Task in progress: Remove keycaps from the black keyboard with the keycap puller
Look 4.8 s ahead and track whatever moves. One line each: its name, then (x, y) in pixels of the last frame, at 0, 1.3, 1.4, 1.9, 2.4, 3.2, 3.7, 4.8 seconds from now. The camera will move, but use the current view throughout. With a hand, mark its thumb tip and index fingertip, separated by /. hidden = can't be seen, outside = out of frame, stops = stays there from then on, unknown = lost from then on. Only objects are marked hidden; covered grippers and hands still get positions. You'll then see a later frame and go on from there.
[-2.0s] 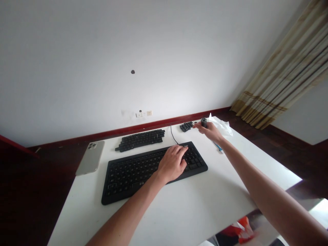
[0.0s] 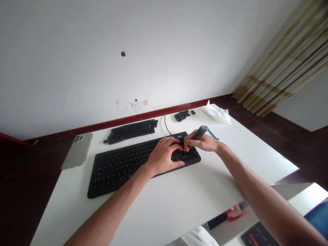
dark pen-shaped keycap puller: (198, 135) (196, 148) (197, 150) (202, 153) (206, 155) (204, 133) (205, 138) (190, 114)
left hand: (183, 163)/(184, 151) (184, 157)/(184, 146) (183, 157)/(185, 146) (187, 154)/(190, 147) (187, 154)/(192, 144) (178, 146)/(186, 134) stops
right hand: (185, 143)/(187, 152) (180, 141)/(186, 154) (181, 142)/(187, 155) (184, 144)/(190, 157) (190, 141)/(195, 154) (198, 141)/(199, 143) (200, 141)/(204, 145) (189, 118)/(189, 118)

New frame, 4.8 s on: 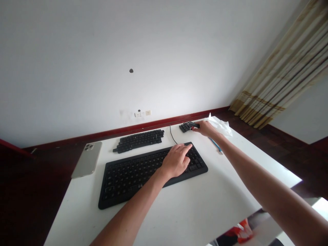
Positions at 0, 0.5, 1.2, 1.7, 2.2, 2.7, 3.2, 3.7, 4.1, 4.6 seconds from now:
dark pen-shaped keycap puller: (194, 125) (213, 123) (212, 141) (213, 143) (204, 150) (210, 154) (213, 155) (205, 154) (215, 144) (213, 143)
left hand: (186, 156)/(193, 146) (189, 159)/(194, 148) (192, 165)/(197, 161) (187, 161)/(195, 161) (185, 160)/(194, 157) (197, 164)/(199, 155) (198, 163)/(200, 159) (191, 158)/(195, 142) (188, 157)/(194, 141) (187, 157)/(195, 143)
right hand: (193, 129)/(193, 129) (201, 124)/(205, 130) (198, 140)/(205, 150) (199, 141)/(203, 151) (192, 148)/(198, 159) (196, 149)/(201, 162) (199, 149)/(203, 163) (196, 155)/(197, 156) (205, 149)/(205, 150) (208, 147)/(216, 152)

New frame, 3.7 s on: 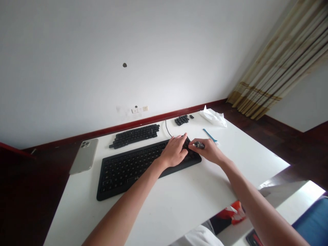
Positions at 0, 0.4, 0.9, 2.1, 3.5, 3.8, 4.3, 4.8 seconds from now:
dark pen-shaped keycap puller: (199, 145) (209, 135) (207, 135) (193, 117) (211, 137) (207, 141) (214, 138) (226, 141)
left hand: (186, 150)/(189, 135) (182, 149)/(188, 134) (182, 149)/(189, 135) (181, 149)/(189, 136) (191, 164)/(188, 154) (188, 167)/(190, 158) stops
right hand: (190, 147)/(191, 148) (199, 140)/(199, 142) (202, 139)/(210, 143) (192, 123)/(191, 122) (203, 131)/(195, 143) (194, 136)/(191, 145) (199, 133)/(196, 142) (208, 133)/(203, 139)

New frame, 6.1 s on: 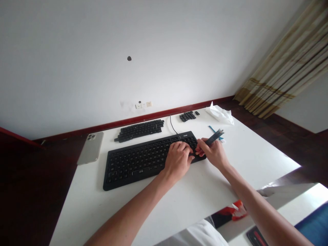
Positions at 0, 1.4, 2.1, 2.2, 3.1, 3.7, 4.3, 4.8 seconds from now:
dark pen-shaped keycap puller: (211, 139) (208, 141) (208, 140) (204, 139) (213, 142) (212, 146) (204, 143) (203, 145)
right hand: (198, 140)/(198, 150) (193, 142)/(195, 150) (195, 142)/(196, 152) (193, 141)/(195, 150) (196, 139)/(198, 146) (195, 144)/(196, 152) (189, 143)/(196, 153) (189, 146)/(197, 154)

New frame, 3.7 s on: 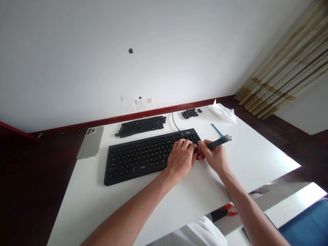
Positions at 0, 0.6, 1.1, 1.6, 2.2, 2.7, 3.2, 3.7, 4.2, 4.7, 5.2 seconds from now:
dark pen-shaped keycap puller: (216, 143) (208, 140) (207, 142) (209, 142) (212, 142) (212, 140) (220, 137) (223, 143) (225, 140) (228, 137) (215, 135)
left hand: (197, 153)/(197, 149) (199, 153)/(197, 146) (201, 153)/(196, 147) (201, 153)/(200, 141) (199, 154)/(202, 142) (201, 154)/(202, 140) (203, 153)/(200, 140) (197, 154)/(196, 150) (197, 154)/(196, 151) (199, 156)/(198, 147) (199, 157)/(198, 147)
right hand: (199, 142)/(200, 150) (193, 140)/(199, 150) (192, 143)/(200, 152) unknown

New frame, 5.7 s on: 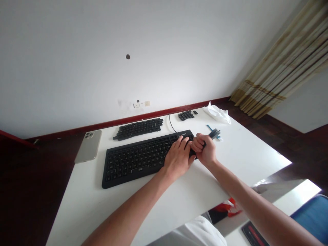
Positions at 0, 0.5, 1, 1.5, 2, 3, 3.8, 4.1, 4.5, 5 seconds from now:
dark pen-shaped keycap puller: (211, 136) (214, 136) (218, 135) (202, 146) (198, 151) (208, 137) (205, 135) (220, 124) (216, 129) (210, 132)
left hand: (195, 156)/(193, 144) (196, 155)/(194, 143) (195, 155)/(194, 144) (195, 159)/(192, 137) (195, 161)/(188, 131) (193, 160)/(190, 156) (189, 152)/(189, 153) (187, 152)/(189, 154) (189, 152)/(190, 154) (183, 151)/(188, 154)
right hand: (198, 135)/(203, 144) (200, 136)/(206, 146) (204, 134)/(209, 144) (193, 148)/(191, 144) (194, 154)/(191, 151) (203, 138)/(201, 134) (200, 137)/(200, 135) (210, 126)/(212, 133) (203, 127)/(212, 140) (198, 131)/(204, 142)

